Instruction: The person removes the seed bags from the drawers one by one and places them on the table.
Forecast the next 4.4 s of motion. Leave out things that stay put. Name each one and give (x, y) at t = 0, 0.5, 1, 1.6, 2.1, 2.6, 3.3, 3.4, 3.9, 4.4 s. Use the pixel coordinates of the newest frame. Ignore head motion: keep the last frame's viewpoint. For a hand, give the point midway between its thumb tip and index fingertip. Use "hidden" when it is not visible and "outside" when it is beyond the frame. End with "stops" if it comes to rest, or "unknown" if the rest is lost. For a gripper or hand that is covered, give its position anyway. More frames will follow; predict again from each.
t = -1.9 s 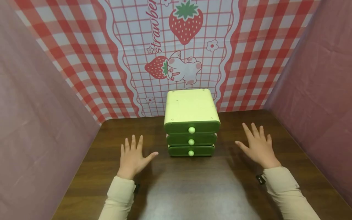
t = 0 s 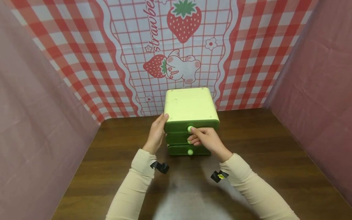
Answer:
green drawer with round knob: (191, 126) (192, 126) (193, 128) (195, 136) (197, 147) (198, 156) (199, 164) stops
right hand: (192, 131) (193, 131) (194, 133) (195, 143) (199, 153) (200, 164) (200, 169) (200, 169) (202, 171) (217, 166)

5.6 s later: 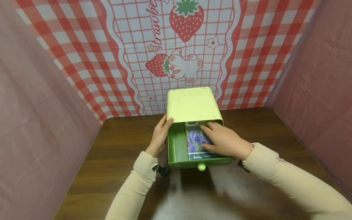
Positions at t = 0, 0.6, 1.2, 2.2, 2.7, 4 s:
lavender seed packet: (197, 141) (193, 142) (191, 141) (191, 142) (187, 143) (188, 142)
right hand: (204, 136) (198, 141) (196, 138) (199, 131) (199, 128) (202, 139)

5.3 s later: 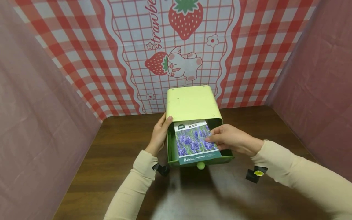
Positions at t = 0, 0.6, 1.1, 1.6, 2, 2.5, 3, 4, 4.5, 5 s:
lavender seed packet: (196, 142) (206, 141) (236, 104) (235, 108) (235, 109) (230, 122) (228, 126) (228, 130) (228, 125) (228, 125)
right hand: (213, 140) (221, 140) (251, 108) unknown

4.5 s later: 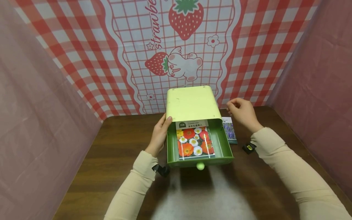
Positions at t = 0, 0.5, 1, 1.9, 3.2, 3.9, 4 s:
orange and white poppy seed packet: (195, 141) (195, 141) (195, 141) (193, 141) (188, 142) stops
right hand: (230, 105) (213, 120) (203, 138) (201, 140) (198, 134) (201, 129) (202, 128)

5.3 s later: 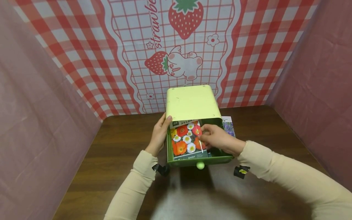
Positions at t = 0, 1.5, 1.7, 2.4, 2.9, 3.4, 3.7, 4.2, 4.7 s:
orange and white poppy seed packet: (188, 140) (198, 149) (200, 147) (216, 118) (237, 103) (248, 106) (250, 113) (250, 126) (247, 127)
right hand: (202, 136) (212, 141) (214, 140) (234, 117) (254, 102) (263, 106) (265, 113) (266, 123) (262, 125)

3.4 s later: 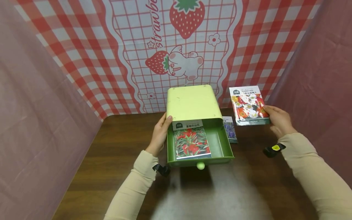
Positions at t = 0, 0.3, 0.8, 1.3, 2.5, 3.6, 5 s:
orange and white poppy seed packet: (249, 106) (251, 113) (251, 126) (247, 128) (245, 130) stops
right hand: (264, 106) (265, 113) (267, 124) (263, 125) (260, 133) (248, 107) (200, 136)

